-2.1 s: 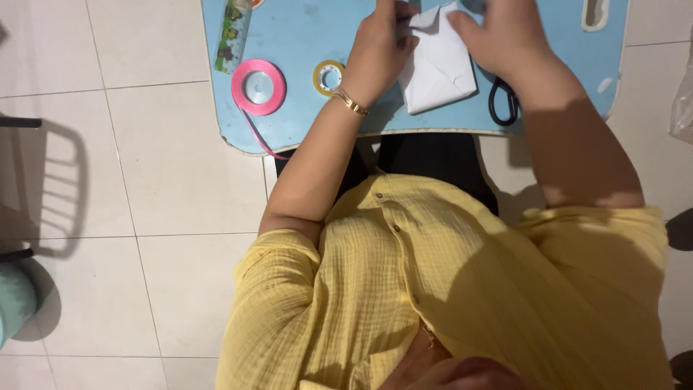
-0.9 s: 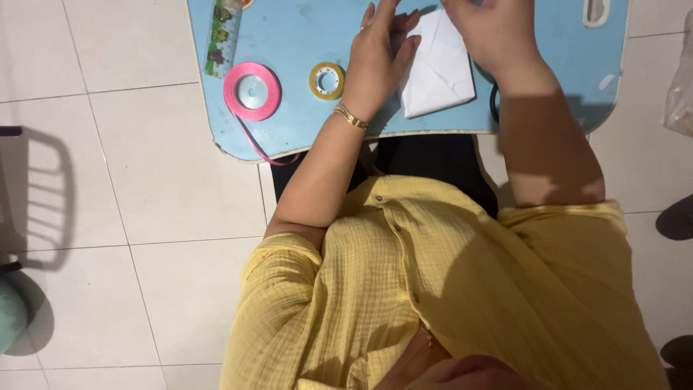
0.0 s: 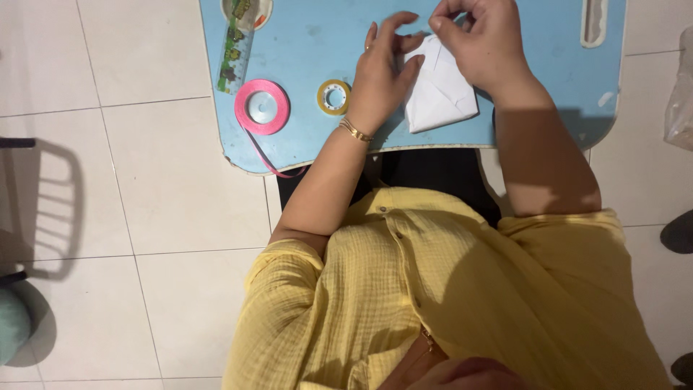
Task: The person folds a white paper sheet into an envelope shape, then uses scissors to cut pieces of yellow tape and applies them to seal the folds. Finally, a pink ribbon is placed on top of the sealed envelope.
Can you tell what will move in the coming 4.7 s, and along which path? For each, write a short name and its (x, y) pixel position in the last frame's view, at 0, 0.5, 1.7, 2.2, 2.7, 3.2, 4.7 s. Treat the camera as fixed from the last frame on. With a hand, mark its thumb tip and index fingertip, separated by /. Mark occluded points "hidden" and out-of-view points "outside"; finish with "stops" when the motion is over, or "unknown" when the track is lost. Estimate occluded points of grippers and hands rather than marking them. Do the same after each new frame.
pink ribbon roll: (262, 106) (262, 106) (262, 106) (262, 106) (262, 106) (262, 106) (277, 106)
left hand: (419, 59)/(415, 22) (416, 60)/(426, 49) (424, 63)/(432, 53) (423, 61)/(434, 54) (421, 62)/(433, 52) (418, 61)/(429, 53) (282, 119)/(280, 116)
right hand: (436, 24)/(437, 22) (440, 67)/(443, 65) (440, 68)/(446, 68) (433, 66)/(448, 68) (435, 64)/(470, 42) (436, 60)/(467, 44) (475, 118)/(485, 93)

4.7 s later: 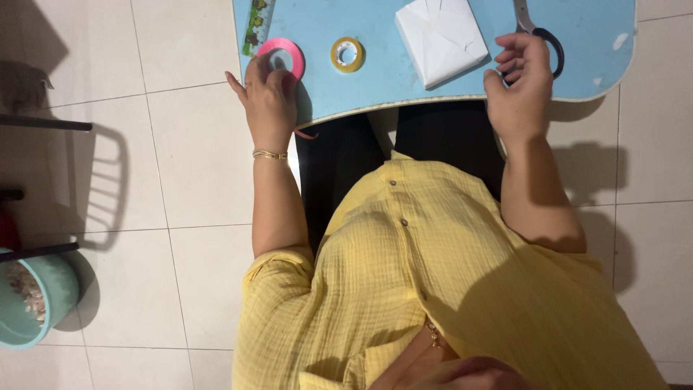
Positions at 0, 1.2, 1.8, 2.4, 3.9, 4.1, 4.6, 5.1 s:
white paper-wrapped package: (441, 38) (441, 35) (451, 40) stops
pink ribbon roll: (279, 62) (289, 59) (307, 63) (336, 64) (369, 65) (360, 51) (313, 62) (285, 79)
left hand: (290, 80)/(288, 78) (277, 88)/(282, 74) (290, 91)/(299, 76) (316, 91)/(326, 77) (349, 73)/(351, 60) (346, 62)/(341, 48) (302, 73)/(300, 59) (281, 100)/(288, 89)
right hand: (489, 76)/(500, 46) (426, 72)/(466, 24) (513, 8)/(453, 27) (518, 17)/(459, 49) (456, 85)/(455, 91) (484, 71)/(481, 75) (482, 86)/(483, 79) (477, 99)/(481, 98)

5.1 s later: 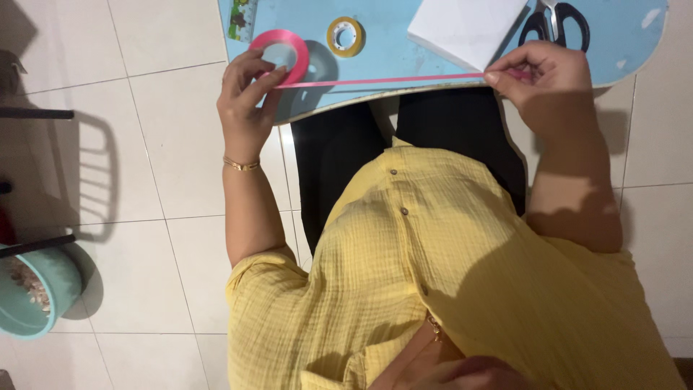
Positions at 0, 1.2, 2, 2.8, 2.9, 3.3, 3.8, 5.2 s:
white paper-wrapped package: (466, 22) (466, 22) (466, 22) (477, 15) (504, 9) (535, 7) (460, 21) (431, 45)
left hand: (276, 82)/(283, 69) (408, 96)/(413, 59) (389, 85)/(401, 70) (381, 76)/(391, 58) (381, 72)/(393, 55) (395, 63)/(413, 40) (422, 102)/(427, 53) (363, 89)/(357, 53)
right hand: (491, 76)/(495, 74) (500, 81)/(505, 76) (582, 35)/(584, 20) (475, 57)/outside (492, 37)/(519, 1) (522, 27)/outside (471, 62)/outside (458, 92)/(461, 7)

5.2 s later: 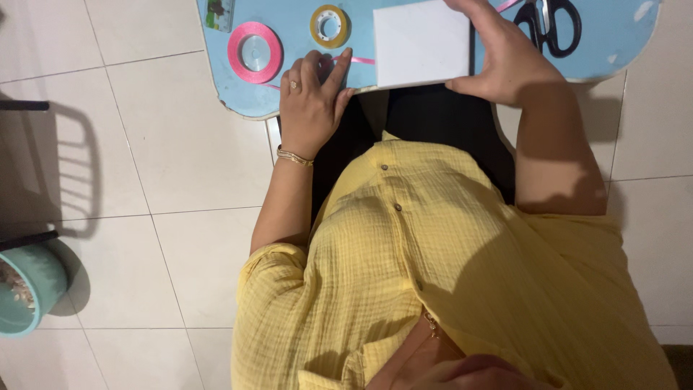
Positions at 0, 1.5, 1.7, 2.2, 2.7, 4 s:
left hand: (353, 88)/(346, 51) (409, 103)/(396, 25) (408, 106)/(396, 25) (335, 85)/(353, 31) (325, 75)/(334, 31) (336, 53)/(333, 17)
right hand: (449, 89)/(451, 2) (525, 20)/(521, 11) (524, 22)/(521, 13) (521, 20)/(519, 11) (532, 9)/(529, 7) (467, 12)/(463, 12)

